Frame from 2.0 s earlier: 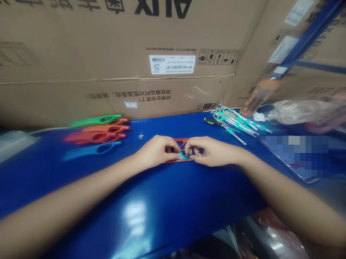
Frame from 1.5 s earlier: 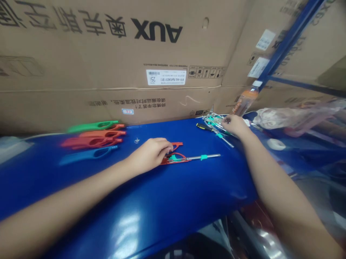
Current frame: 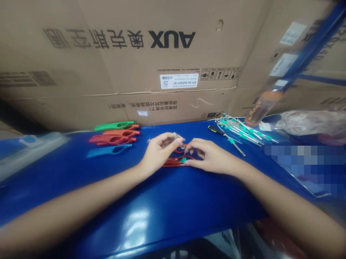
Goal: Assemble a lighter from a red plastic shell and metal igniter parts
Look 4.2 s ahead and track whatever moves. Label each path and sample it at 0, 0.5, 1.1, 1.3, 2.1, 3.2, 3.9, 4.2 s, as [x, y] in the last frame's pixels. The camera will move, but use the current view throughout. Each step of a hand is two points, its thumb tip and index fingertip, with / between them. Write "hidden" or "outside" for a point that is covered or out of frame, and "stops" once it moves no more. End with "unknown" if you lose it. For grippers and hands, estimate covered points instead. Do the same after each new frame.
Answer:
small metal igniter part: [180, 144] [169, 152] [175, 158] [175, 160] [177, 161] stops
left hand: [182, 140]/[182, 141] [170, 156]/[174, 152] [171, 159]/[176, 158] [171, 158]/[177, 158] [175, 158]/[177, 164] [176, 161]/[179, 164] [174, 162]/[178, 159] [175, 165]/[179, 162]
right hand: [186, 163]/[185, 155] [184, 166]/[181, 163] [179, 162]/[181, 161] [179, 162]/[180, 163] [180, 162]/[180, 163] [181, 163]/[180, 164] stops

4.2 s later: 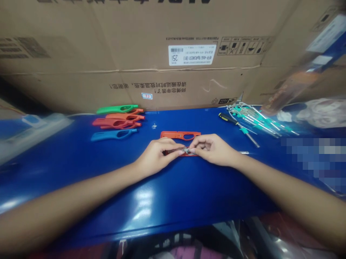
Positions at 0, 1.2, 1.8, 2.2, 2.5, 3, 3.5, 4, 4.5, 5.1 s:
left hand: [183, 153]/[188, 150] [180, 150]/[183, 144] [182, 149]/[182, 146] [182, 151]/[184, 147] [183, 151]/[186, 149] [181, 150]/[184, 144] [181, 149]/[184, 145] [182, 149]/[184, 143] [180, 152]/[183, 147] [177, 152]/[180, 150]
right hand: [189, 151]/[190, 153] [188, 150]/[190, 149] [191, 147]/[190, 149] [190, 149]/[190, 151] [190, 150]/[190, 152] [190, 148]/[188, 151] [189, 148]/[188, 150] [189, 144]/[189, 149] [194, 157]/[185, 145] [194, 153]/[185, 147]

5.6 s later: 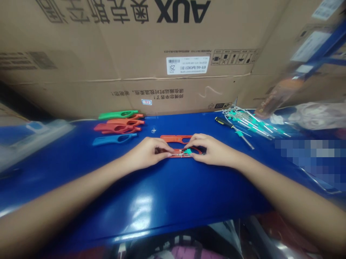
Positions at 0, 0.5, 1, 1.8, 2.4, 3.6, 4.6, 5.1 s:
red plastic shell cover half: [178, 139] [178, 139] [178, 139] [178, 139] [178, 139] [183, 133] [181, 148] [180, 151]
left hand: [172, 154]/[178, 153] [173, 154]/[178, 153] [176, 156]/[180, 153] [180, 159]/[186, 156] [180, 161]/[191, 157] [172, 146]/[178, 132] [174, 153]/[171, 150] [171, 159]/[172, 154]
right hand: [193, 155]/[184, 150] [193, 146]/[189, 145] [195, 171]/[180, 156] [200, 153]/[200, 156] [205, 152]/[204, 154] [197, 133]/[199, 133] [191, 153]/[185, 146] [189, 159]/[186, 150]

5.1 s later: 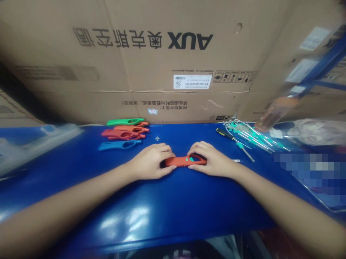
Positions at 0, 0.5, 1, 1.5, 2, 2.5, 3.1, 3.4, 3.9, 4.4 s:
red plastic shell base half: [183, 165] [183, 165] [184, 165] [184, 165] [185, 159] [184, 160] [185, 167] [187, 158] [187, 158] [176, 148]
red plastic shell cover half: [183, 160] [183, 161] [184, 161] [185, 161] [185, 156] [184, 156] [185, 164] [187, 156] [187, 155] [176, 146]
metal lighter tube with green collar: [236, 160] [235, 158] [234, 157] [237, 161] [241, 160] [235, 146] [234, 157] [226, 153] [215, 147] [206, 141]
left hand: [173, 167]/[175, 163] [174, 168]/[175, 162] [175, 167]/[177, 161] [174, 167]/[174, 159] [177, 160]/[174, 157] [177, 149]/[181, 158] [183, 170]/[186, 164] [181, 162]/[184, 158] [180, 161]/[184, 157] [171, 153]/[176, 147]
right hand: [190, 168]/[188, 159] [191, 168]/[189, 158] [193, 166]/[186, 157] [195, 166]/[189, 158] [193, 161]/[193, 159] [193, 161]/[188, 152] [191, 167]/[186, 167] [197, 160]/[195, 155] [199, 157]/[202, 158] [209, 148]/[207, 141]

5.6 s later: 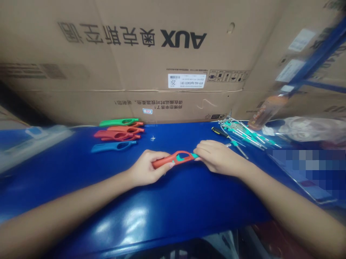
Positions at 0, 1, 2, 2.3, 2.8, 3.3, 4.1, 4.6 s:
red plastic shell base half: [173, 161] [180, 156] [184, 162] stops
red plastic shell cover half: [173, 159] [180, 154] [184, 159] stops
metal lighter tube with green collar: [197, 156] [202, 152] [204, 157] [219, 153] stops
black and yellow screwdriver: [219, 132] [219, 132] [198, 131] [172, 131] [171, 131] [174, 129] [195, 136] [195, 138]
small silver screw: hidden hidden hidden hidden [150, 137] [151, 133] [172, 149] [171, 153]
left hand: [174, 166]/[173, 167] [172, 159]/[175, 150] [176, 168]/[180, 157] [155, 142]/[156, 143] [149, 143]/[151, 134] [151, 140]/[152, 132] [175, 155]/[174, 151] [174, 156]/[173, 155]
right hand: [196, 157]/[196, 159] [201, 148]/[201, 146] [193, 131]/[193, 130] [169, 132]/[169, 127] [169, 130]/[170, 126] [174, 126]/[176, 124] [198, 129]/[200, 128] [197, 131]/[200, 128]

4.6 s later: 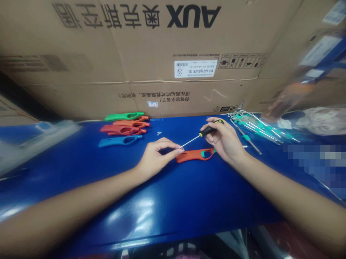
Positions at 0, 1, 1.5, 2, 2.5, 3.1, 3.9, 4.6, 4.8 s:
red plastic shell base half: [194, 158] [193, 157] [186, 158] [194, 157] [192, 157] [194, 161] stops
red plastic shell cover half: [194, 155] [193, 154] [186, 155] [194, 155] [192, 155] [194, 159] stops
black and yellow screwdriver: [205, 132] [212, 138] [196, 152] [210, 128] [204, 135] [202, 136] [199, 139] [197, 139] [197, 135]
small silver screw: [180, 148] [185, 159] [186, 158] [186, 157] [184, 159] [185, 162] stops
left hand: [183, 151]/[182, 150] [188, 163]/[185, 162] [189, 169]/[186, 170] [189, 164]/[188, 159] [190, 165]/[189, 154] [190, 173]/[193, 158] stops
right hand: [208, 124]/[211, 121] [202, 145]/[210, 123] [193, 163]/[187, 139] [202, 140]/[209, 109] [198, 145]/[202, 114] [196, 147]/[201, 117] [194, 151]/[197, 119] [195, 147]/[193, 120] [192, 142]/[189, 118]

